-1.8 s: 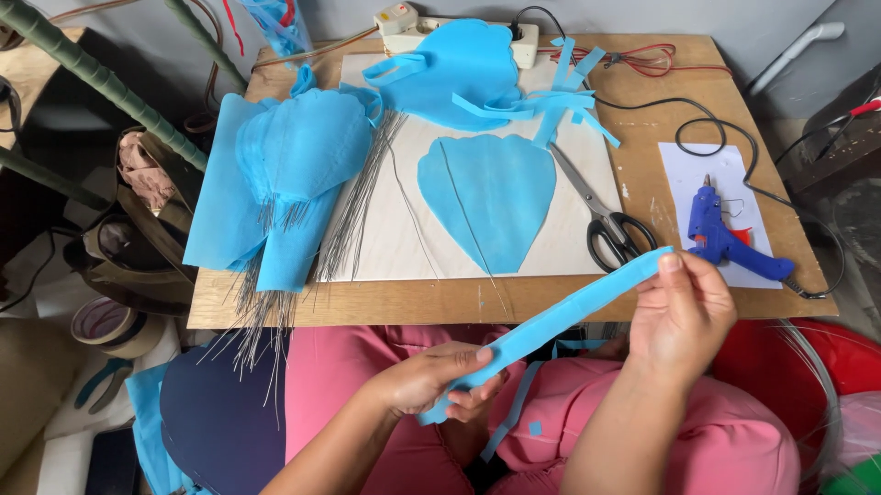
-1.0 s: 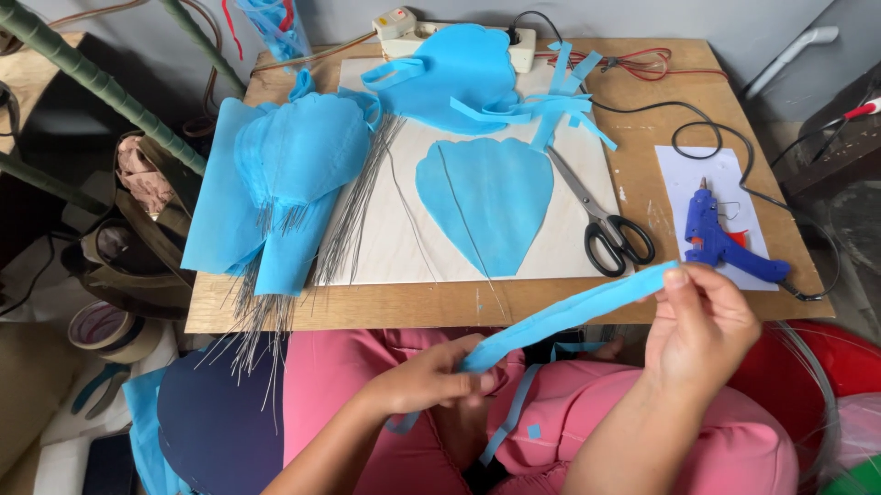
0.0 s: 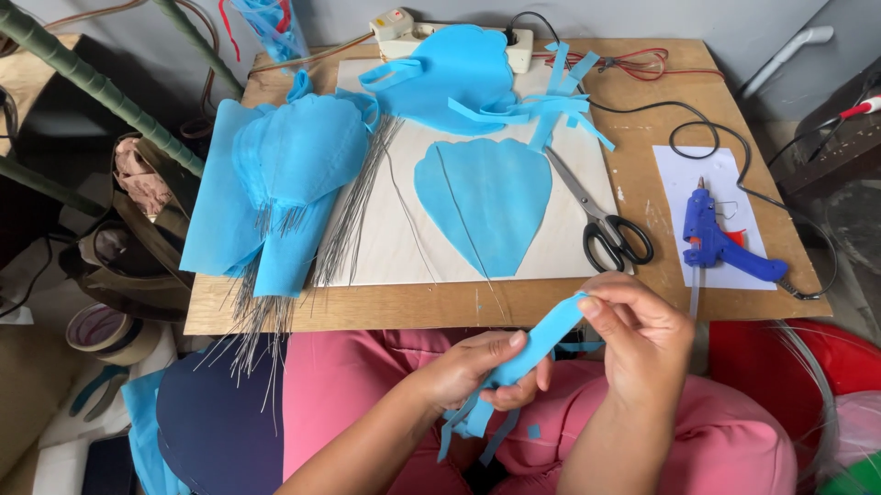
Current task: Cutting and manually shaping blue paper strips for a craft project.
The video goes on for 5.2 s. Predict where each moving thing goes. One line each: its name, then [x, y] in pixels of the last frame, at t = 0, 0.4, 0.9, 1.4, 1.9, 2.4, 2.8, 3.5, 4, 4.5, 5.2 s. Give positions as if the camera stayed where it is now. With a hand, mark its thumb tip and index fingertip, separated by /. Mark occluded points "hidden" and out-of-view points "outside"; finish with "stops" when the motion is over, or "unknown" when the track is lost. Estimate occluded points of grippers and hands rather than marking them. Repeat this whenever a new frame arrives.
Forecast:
bunch of blue paper strips: [523, 362] [546, 371] [562, 383] [560, 328] [551, 321] [524, 339] [528, 330] [535, 316] [554, 305] [563, 291] [561, 282]
left hand: [523, 335]/[547, 385] [512, 393]/[559, 407] [535, 374]/[540, 383] [537, 378]/[565, 392] [489, 340]/[575, 366] [535, 290]/[584, 344] [528, 288]/[541, 348] [521, 318]/[553, 343] [524, 332]/[537, 348] [536, 320]/[560, 334] [532, 300]/[558, 318]
right hand: [585, 301]/[591, 297] [621, 316]/[627, 303] [618, 359]/[620, 344] [623, 270]/[635, 262] [631, 260]/[640, 252] [575, 294]/[584, 287] [583, 278]/[594, 272] [620, 265]/[629, 251] [638, 259]/[643, 243] [638, 236]/[645, 223] [634, 234]/[642, 220]

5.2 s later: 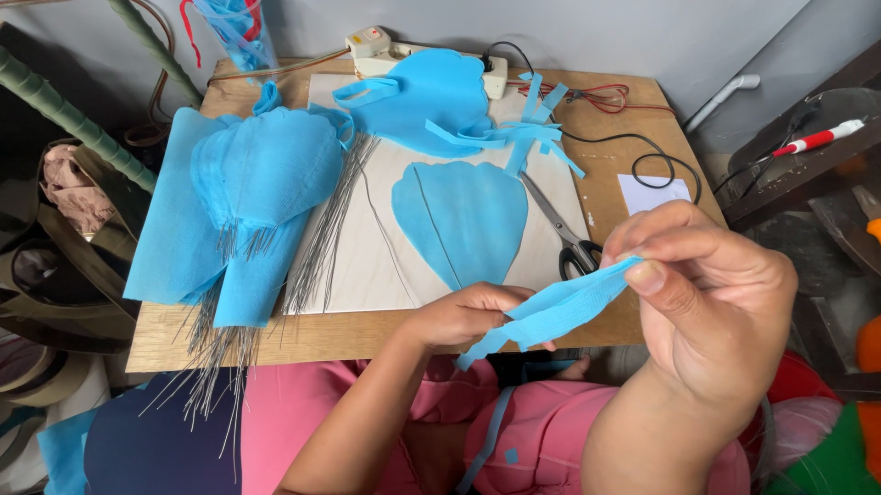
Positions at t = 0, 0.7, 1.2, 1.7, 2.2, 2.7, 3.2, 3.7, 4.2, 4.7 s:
bunch of blue paper strips: [553, 311] [555, 320] [551, 312] [541, 310] [539, 312] [525, 337] [541, 360] [539, 341] [520, 304] [525, 356]
left hand: [518, 326]/[545, 344] [511, 365]/[545, 390] [499, 343]/[530, 381] [486, 326]/[500, 373] [494, 351]/[476, 385] [489, 396]/[480, 432] [515, 401]/[516, 427] [528, 354]/[531, 290] [541, 298]/[545, 294] [561, 320]/[570, 349]
right hand: [636, 269]/[642, 256] [652, 265]/[661, 250] [652, 254]/[657, 239] [645, 249]/[649, 238] [631, 249]/[637, 241] [592, 258]/[604, 248] [618, 281]/[621, 281] [585, 286]/[586, 279] [554, 282]/[555, 278] [603, 271]/[602, 268]

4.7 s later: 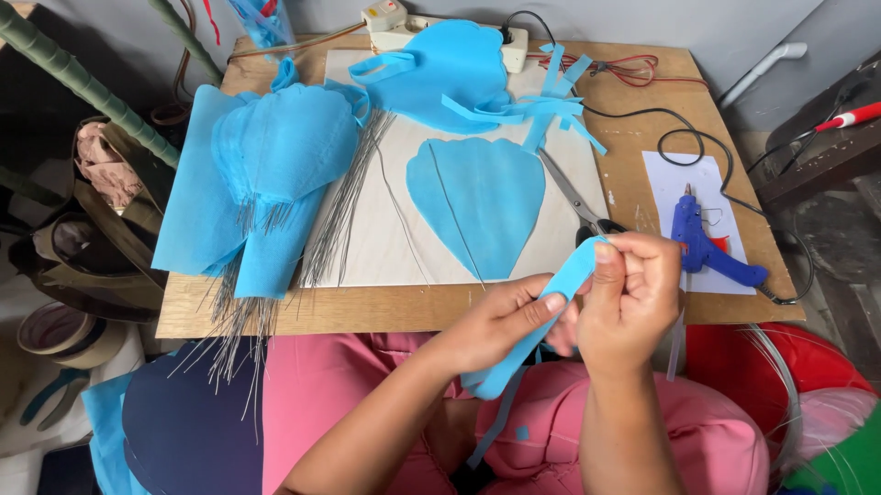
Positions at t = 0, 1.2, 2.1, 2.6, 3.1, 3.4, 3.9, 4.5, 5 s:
bunch of blue paper strips: [530, 330] [563, 317] [580, 315] [584, 325] [499, 319] [496, 325] [505, 345] [495, 283] [506, 303]
left hand: [568, 294]/[576, 323] [505, 356]/[560, 361] [529, 346]/[580, 367] [543, 371]/[508, 398] [470, 383]/[477, 425] [481, 387]/[498, 410] [492, 411]/[491, 344] [494, 301]/[500, 249] [501, 324]/[497, 330]
right hand: [614, 244]/[613, 242] [664, 244]/[674, 248] [694, 247]/[701, 254] [701, 248]/[708, 255] [568, 227]/[570, 230] [547, 239]/[548, 238] [545, 269]/[547, 261] [516, 268]/[516, 262] [544, 250]/[546, 246]

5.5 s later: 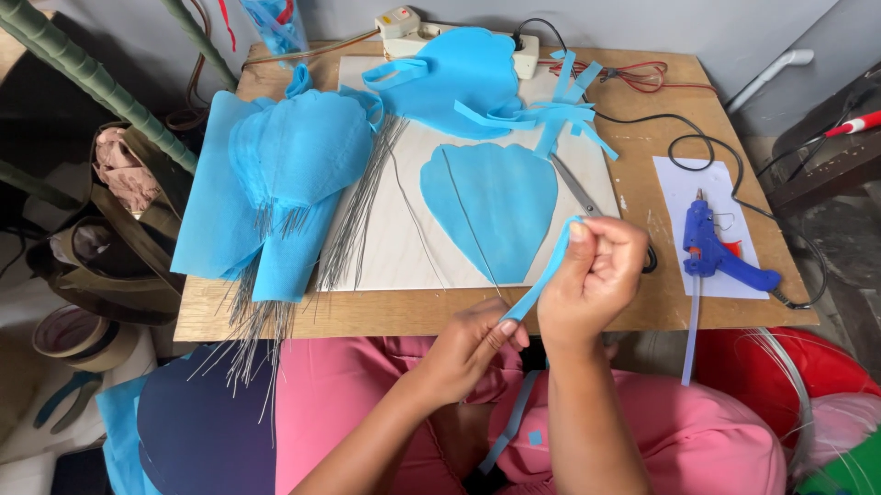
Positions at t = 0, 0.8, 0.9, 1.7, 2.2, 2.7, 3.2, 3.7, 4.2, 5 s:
bunch of blue paper strips: [531, 296] [527, 246] [525, 244] [426, 335] [465, 306] [484, 310] [490, 352] [491, 317] [434, 312] [460, 297]
black-handled scissors: [593, 212] [593, 212] [593, 212] [593, 212] [593, 212] [593, 212] [593, 212] [593, 212] [601, 217] [562, 371]
left hand: [511, 320]/[525, 344] [499, 325]/[493, 347] [495, 323]/[497, 339] [412, 343]/[445, 340] [473, 322]/[499, 317] [501, 342]/[524, 320] [533, 378]/[527, 329] [465, 340]/[465, 357] [434, 307]/[442, 320] [464, 300]/[466, 321]
right hand: [589, 226]/[591, 223] [591, 124]/[586, 128] [580, 118]/[579, 121] [409, 281]/[424, 287] [556, 326]/[541, 310] [521, 343]/[520, 333] [522, 350]/[542, 374] [612, 265]/[584, 255] [616, 257]/[621, 248] [574, 388]/[540, 397]

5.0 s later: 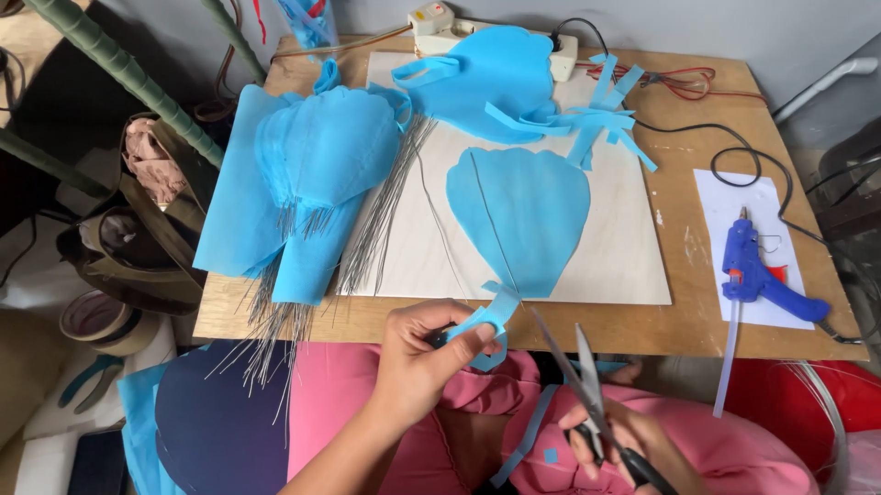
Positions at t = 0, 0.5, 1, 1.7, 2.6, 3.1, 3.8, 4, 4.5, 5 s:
bunch of blue paper strips: [489, 323] [516, 339] [517, 340] [510, 332] [498, 325] [495, 328] [488, 333] [490, 335] [467, 318] [475, 317]
black-handled scissors: [595, 410] [551, 386] [549, 376] [538, 368] [522, 357] [518, 356] [516, 349] [518, 351] [635, 285] [643, 273]
left hand: [493, 327]/[494, 349] [527, 348]/[517, 367] [532, 349]/[519, 369] [522, 340]/[513, 362] [511, 337]/[490, 357] [508, 334]/[497, 352] [509, 332]/[488, 349] [507, 336]/[497, 349] [475, 305]/[468, 320] [487, 301]/[487, 310]
right hand: [600, 419]/[562, 424] [553, 447]/[531, 406] [570, 476]/[530, 401] [541, 427]/[519, 392] [514, 409]/[505, 383] [517, 427]/[504, 381] [512, 408]/[499, 379] [518, 398]/[502, 378] [603, 328]/[631, 305] [637, 310]/[670, 273]

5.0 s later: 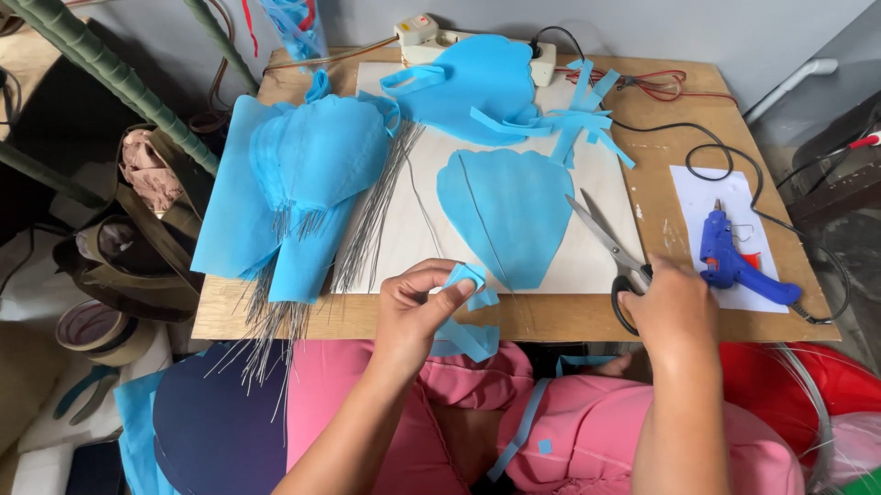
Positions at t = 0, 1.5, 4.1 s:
bunch of blue paper strips: [464, 302] [458, 336] outside
left hand: [474, 287]/[475, 296] [466, 336]/[481, 345] unknown
right hand: [620, 298]/[650, 262] [437, 387]/[457, 382] outside

